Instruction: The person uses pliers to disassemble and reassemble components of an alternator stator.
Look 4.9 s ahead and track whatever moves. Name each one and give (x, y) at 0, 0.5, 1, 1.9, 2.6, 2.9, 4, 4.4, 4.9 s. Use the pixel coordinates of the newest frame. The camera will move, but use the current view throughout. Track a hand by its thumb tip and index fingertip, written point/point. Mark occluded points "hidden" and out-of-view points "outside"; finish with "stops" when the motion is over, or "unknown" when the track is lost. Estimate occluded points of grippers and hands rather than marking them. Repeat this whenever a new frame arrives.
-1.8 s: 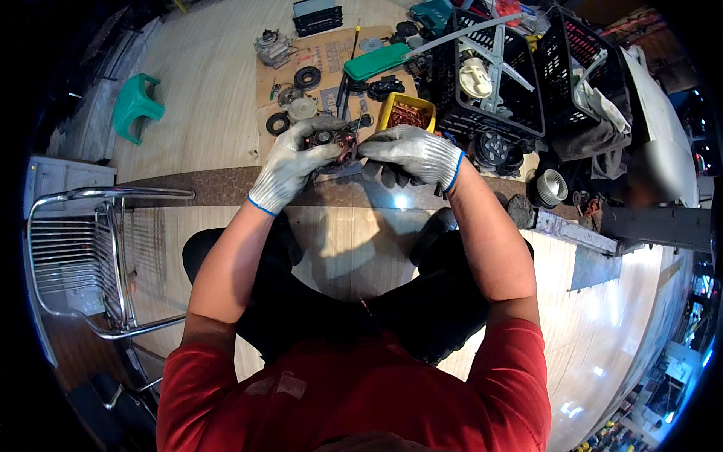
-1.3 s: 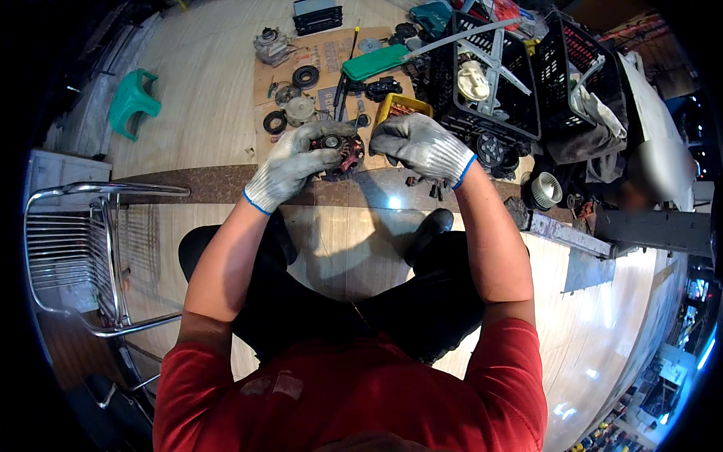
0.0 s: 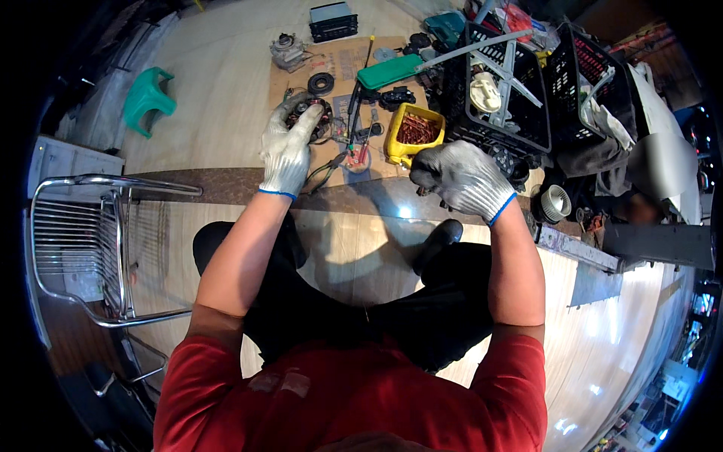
round copper-wound stator: (308, 118) (324, 120) (243, 100) (310, 107) (249, 100) (278, 108) (336, 135) (323, 123) (294, 109)
thin copper wire strand: hidden hidden hidden (325, 143) (278, 207) (281, 204) (310, 194) (322, 208) (331, 177)
left hand: (318, 107)/(309, 102) (338, 125)/(317, 103) (230, 88)/(228, 83) (307, 103)/(300, 87) (225, 90)/(235, 79) (259, 101)/(270, 83) (321, 133)/(333, 112) (332, 122)/(326, 103) (286, 99)/(283, 85)
right hand: (431, 174)/(426, 168) (375, 141)/(381, 121) (394, 152)/(401, 154) (346, 143)/(346, 140) (415, 147)/(413, 148) (437, 112)/(457, 96) (387, 141)/(373, 125) (402, 147)/(402, 140) (405, 166)/(412, 145)

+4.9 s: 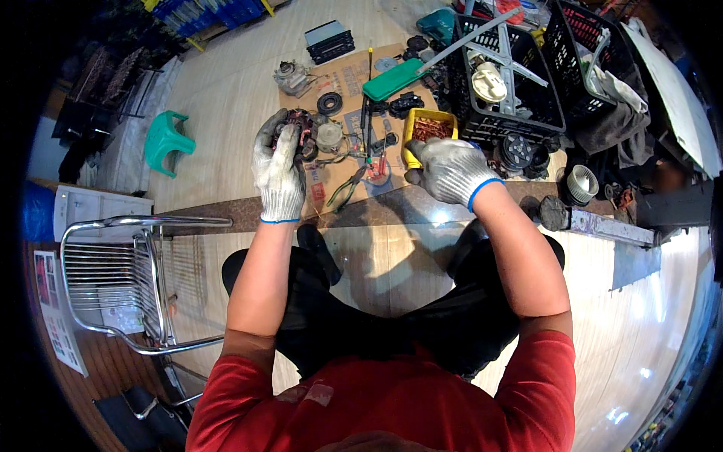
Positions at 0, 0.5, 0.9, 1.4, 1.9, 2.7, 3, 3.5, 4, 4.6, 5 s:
round copper-wound stator: (296, 133) (332, 145) (317, 144) (248, 135) (287, 141) (333, 161) (334, 156) (296, 136) (320, 139) (238, 139) (257, 140)
thin copper wire strand: (340, 193) (346, 167) (328, 224) (304, 240) (305, 229) (325, 214) (330, 229) (335, 192) (341, 159) hidden hidden
left hand: (286, 126)/(283, 113) (327, 143)/(323, 122) (294, 136)/(312, 117) (219, 131)/(240, 116) (258, 138)/(277, 115) (324, 161)/(328, 134) (330, 153)/(330, 132) (277, 128)/(280, 115) (306, 134)/(306, 116) (211, 140)/(233, 117) (228, 144)/(247, 121)
right hand: (414, 171)/(418, 149) (350, 172)/(351, 157) (368, 166)/(364, 155) (446, 128)/(445, 121) (477, 111)/(487, 91) (371, 159)/(371, 146) (384, 152)/(386, 146) (406, 170)/(408, 159) (348, 166)/(351, 133) (442, 120)/(440, 109) (522, 143)/(520, 126)

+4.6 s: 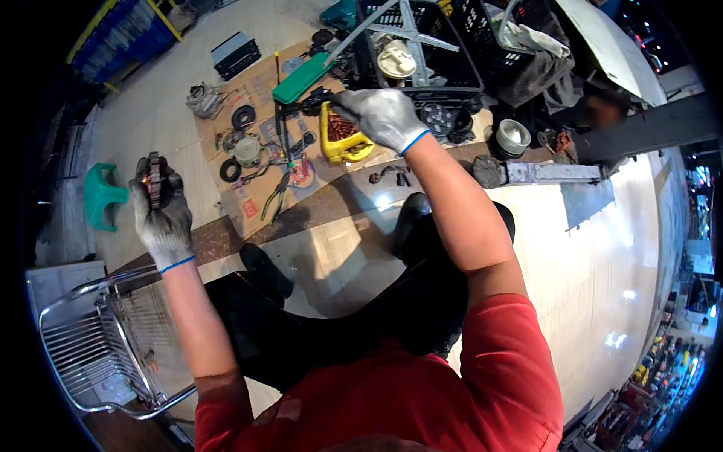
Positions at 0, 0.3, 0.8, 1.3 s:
round copper-wound stator: (155, 180) (172, 176) (227, 167) (246, 176)
left hand: (131, 188)/(146, 159) (146, 188)/(159, 159) (211, 168)/(215, 145) (247, 178)/(241, 153)
right hand: (347, 108)/(343, 98) (438, 111)/(433, 95) (269, 176)/(272, 125) (277, 150)/(272, 138)

